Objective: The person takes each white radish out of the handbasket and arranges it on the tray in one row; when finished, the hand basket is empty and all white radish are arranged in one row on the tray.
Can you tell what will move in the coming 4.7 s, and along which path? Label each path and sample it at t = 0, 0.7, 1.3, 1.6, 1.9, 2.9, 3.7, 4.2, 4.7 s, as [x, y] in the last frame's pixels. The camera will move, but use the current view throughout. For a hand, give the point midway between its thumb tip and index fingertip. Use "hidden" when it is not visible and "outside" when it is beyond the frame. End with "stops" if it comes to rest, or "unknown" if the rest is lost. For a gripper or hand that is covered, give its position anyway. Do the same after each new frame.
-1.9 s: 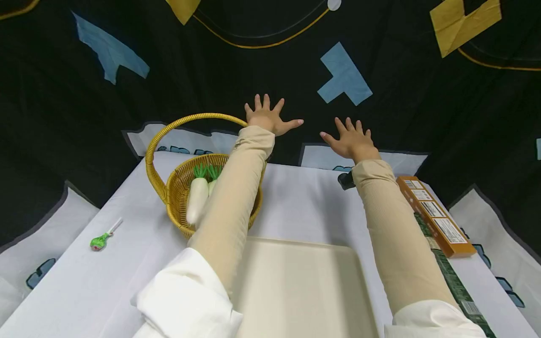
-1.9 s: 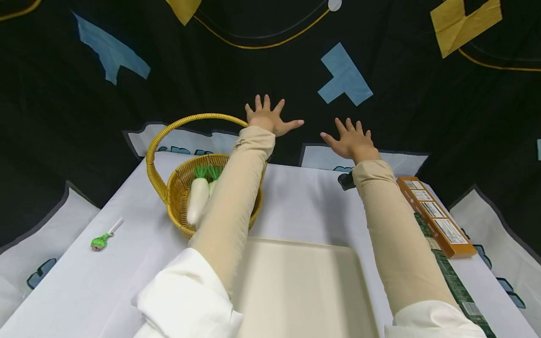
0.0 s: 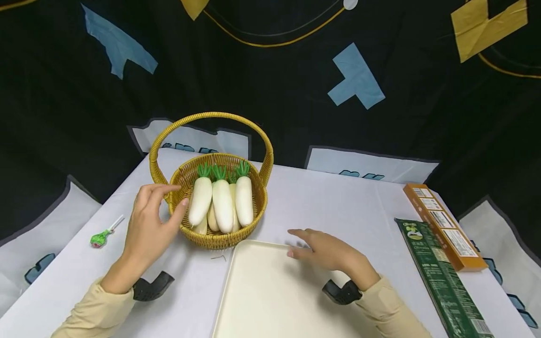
white radish with green top: [244, 200] [244, 200] [244, 200] [244, 199] [244, 200] [241, 197] [241, 190] [254, 220] [253, 277]
left hand: [178, 195] [183, 211] unknown
right hand: [282, 241] [262, 222] [240, 184] [236, 181] [229, 187] [231, 192] [238, 182] [250, 213] [247, 271]

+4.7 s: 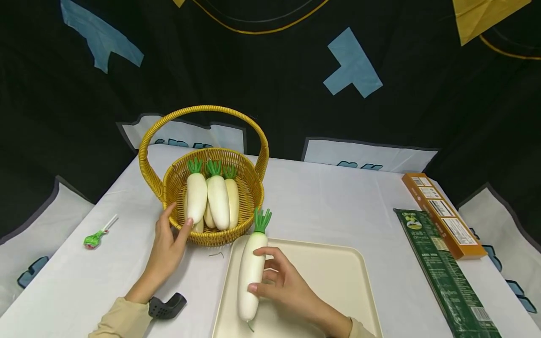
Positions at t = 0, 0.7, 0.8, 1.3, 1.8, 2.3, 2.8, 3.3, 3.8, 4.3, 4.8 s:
white radish with green top: [251, 274] [239, 300] [240, 300] [232, 299] stops
right hand: [245, 268] [232, 301] [232, 300] [230, 298] [232, 296] [244, 277] [237, 231] [224, 185] [228, 184] [221, 189] [214, 187]

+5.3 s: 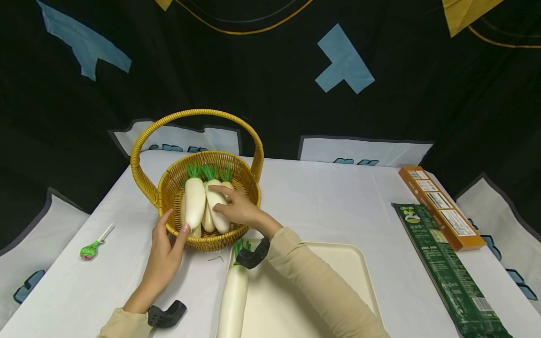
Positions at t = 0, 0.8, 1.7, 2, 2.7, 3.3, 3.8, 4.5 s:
white radish with green top: [217, 205] [219, 204] [238, 206] [256, 244] [263, 303] [260, 302] [256, 301] [255, 301]
right hand: [205, 195] [208, 192] [235, 197] [253, 233] [254, 303] [249, 302] [249, 303] [256, 298]

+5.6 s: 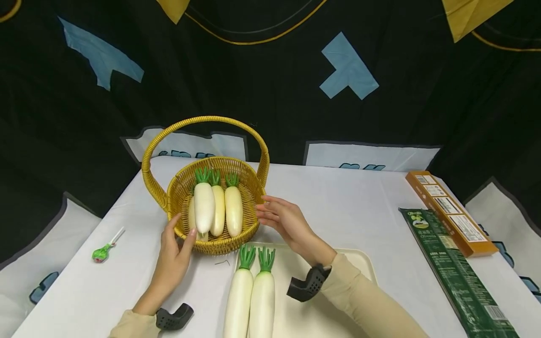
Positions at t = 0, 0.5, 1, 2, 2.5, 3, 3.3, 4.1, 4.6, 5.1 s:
cream-colored radish with green top: [234, 210] [234, 210] [234, 210] [230, 210] [225, 208] [225, 206] [230, 211] [266, 265] [285, 291] [289, 301]
right hand: [256, 201] [232, 187] [228, 189] [219, 192] [218, 191] [219, 191] [226, 195] [260, 249] [279, 278] [281, 292]

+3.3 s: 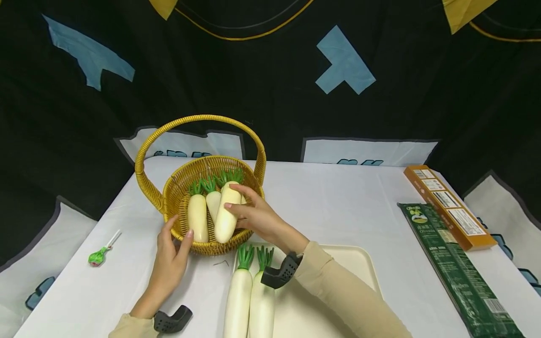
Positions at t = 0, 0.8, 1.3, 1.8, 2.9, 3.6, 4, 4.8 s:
cream-colored radish with green top: [227, 211] [265, 265] [284, 291] [289, 300] [288, 303] [293, 302] stops
right hand: [222, 195] [258, 249] [277, 277] [280, 292] [277, 287] [285, 274] [290, 271] [302, 262]

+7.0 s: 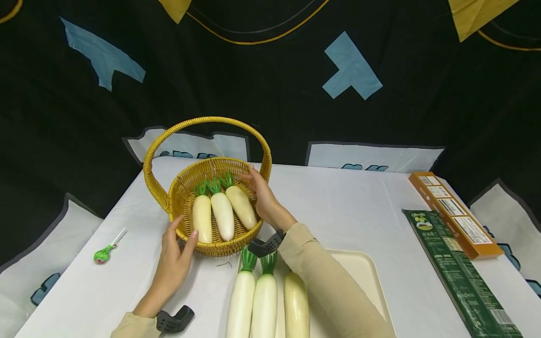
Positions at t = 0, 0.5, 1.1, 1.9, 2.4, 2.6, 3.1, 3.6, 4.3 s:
cream-colored radish with green top: [241, 207] [240, 206] [236, 207] [234, 203] [232, 203] [230, 202] [233, 210] [277, 251] [331, 298]
right hand: [238, 171] [239, 173] [229, 186] [223, 194] [221, 195] [221, 195] [229, 204] [276, 247] [330, 301]

